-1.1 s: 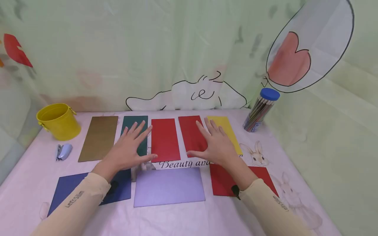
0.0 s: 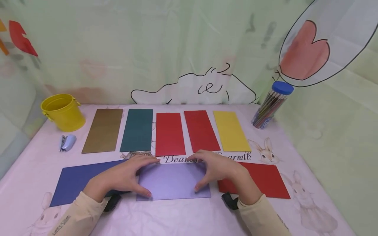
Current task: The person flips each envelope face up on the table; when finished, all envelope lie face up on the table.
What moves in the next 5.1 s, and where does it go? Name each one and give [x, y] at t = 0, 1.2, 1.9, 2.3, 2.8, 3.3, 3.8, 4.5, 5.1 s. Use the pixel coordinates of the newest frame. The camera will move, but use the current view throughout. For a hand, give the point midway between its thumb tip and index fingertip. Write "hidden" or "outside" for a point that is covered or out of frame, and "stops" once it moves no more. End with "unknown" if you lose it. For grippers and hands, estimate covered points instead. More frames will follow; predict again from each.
lavender envelope: [173, 182] [173, 182] [173, 182] [175, 179] [178, 169] [175, 163] [174, 165] [174, 170] [174, 174]
left hand: [165, 177] [165, 182] [165, 181] [164, 180] [163, 169] [161, 152] [162, 155] [163, 165] [164, 168]
right hand: [199, 175] [200, 181] [201, 181] [204, 182] [208, 169] [207, 156] [205, 156] [204, 162] [204, 165]

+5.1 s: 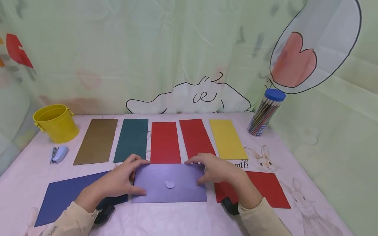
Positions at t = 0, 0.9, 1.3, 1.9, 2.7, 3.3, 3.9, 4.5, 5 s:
dark blue envelope: [82, 197] [82, 197] [82, 197] [82, 197] [86, 193] stops
left hand: [159, 177] [159, 180] [159, 181] [157, 180] [109, 192] [107, 192] [78, 196] stops
right hand: [200, 173] [199, 176] [200, 177] [200, 177] [199, 178] [149, 183] [132, 194] [133, 198] [133, 198]

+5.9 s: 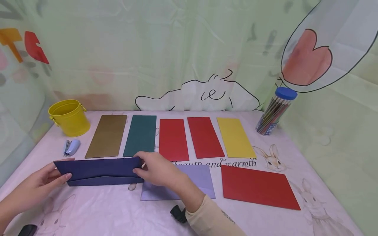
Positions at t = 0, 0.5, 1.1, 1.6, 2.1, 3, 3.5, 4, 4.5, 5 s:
dark blue envelope: [100, 171] [105, 172] [103, 176] [103, 178] [102, 181] stops
left hand: [82, 169] [80, 162] [87, 176] [88, 179] [88, 185] [178, 168] [226, 175] [235, 190] [236, 196] [236, 196]
right hand: [143, 167] [147, 162] [147, 168] [145, 171] [145, 172] [237, 176] [277, 188] [283, 192] [285, 196] [287, 199]

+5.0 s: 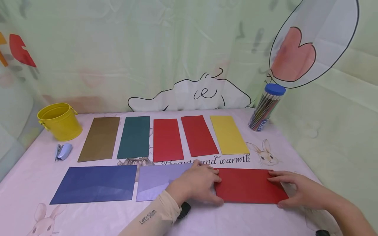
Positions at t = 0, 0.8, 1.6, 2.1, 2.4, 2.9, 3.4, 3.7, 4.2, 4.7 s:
wide red envelope: [249, 186] [250, 172] [247, 175] stops
left hand: [231, 191] [230, 161] [228, 172] [227, 176] [227, 179] [227, 181] [214, 161] [191, 149] [175, 151] [177, 154]
right hand: [280, 192] [290, 165] [278, 167] [276, 169] [276, 170] [274, 173] [231, 154] [204, 148] [188, 147] [189, 152]

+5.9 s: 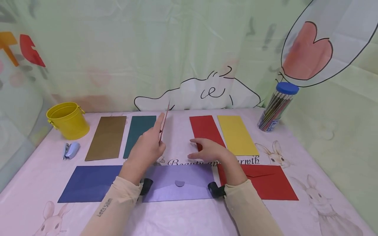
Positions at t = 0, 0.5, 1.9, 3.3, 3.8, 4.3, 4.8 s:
narrow red envelope: [164, 126] [168, 130] [175, 138] stops
left hand: [171, 128] [172, 136] [179, 151] [178, 153] [176, 150] [163, 143] [151, 148]
right hand: [198, 149] [189, 148] [194, 153] [193, 153] [192, 152] [177, 150] [162, 148]

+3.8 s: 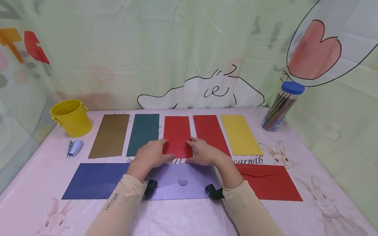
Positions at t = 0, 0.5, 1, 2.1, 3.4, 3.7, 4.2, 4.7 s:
dark green envelope: [144, 134] [144, 134] [144, 134] [135, 121] [146, 135] stops
left hand: [179, 149] [166, 141] [154, 147] [144, 122] [147, 145] [147, 147] [146, 146] [134, 136]
right hand: [195, 151] [181, 149] [165, 147] [169, 145] [165, 151] [165, 153] stops

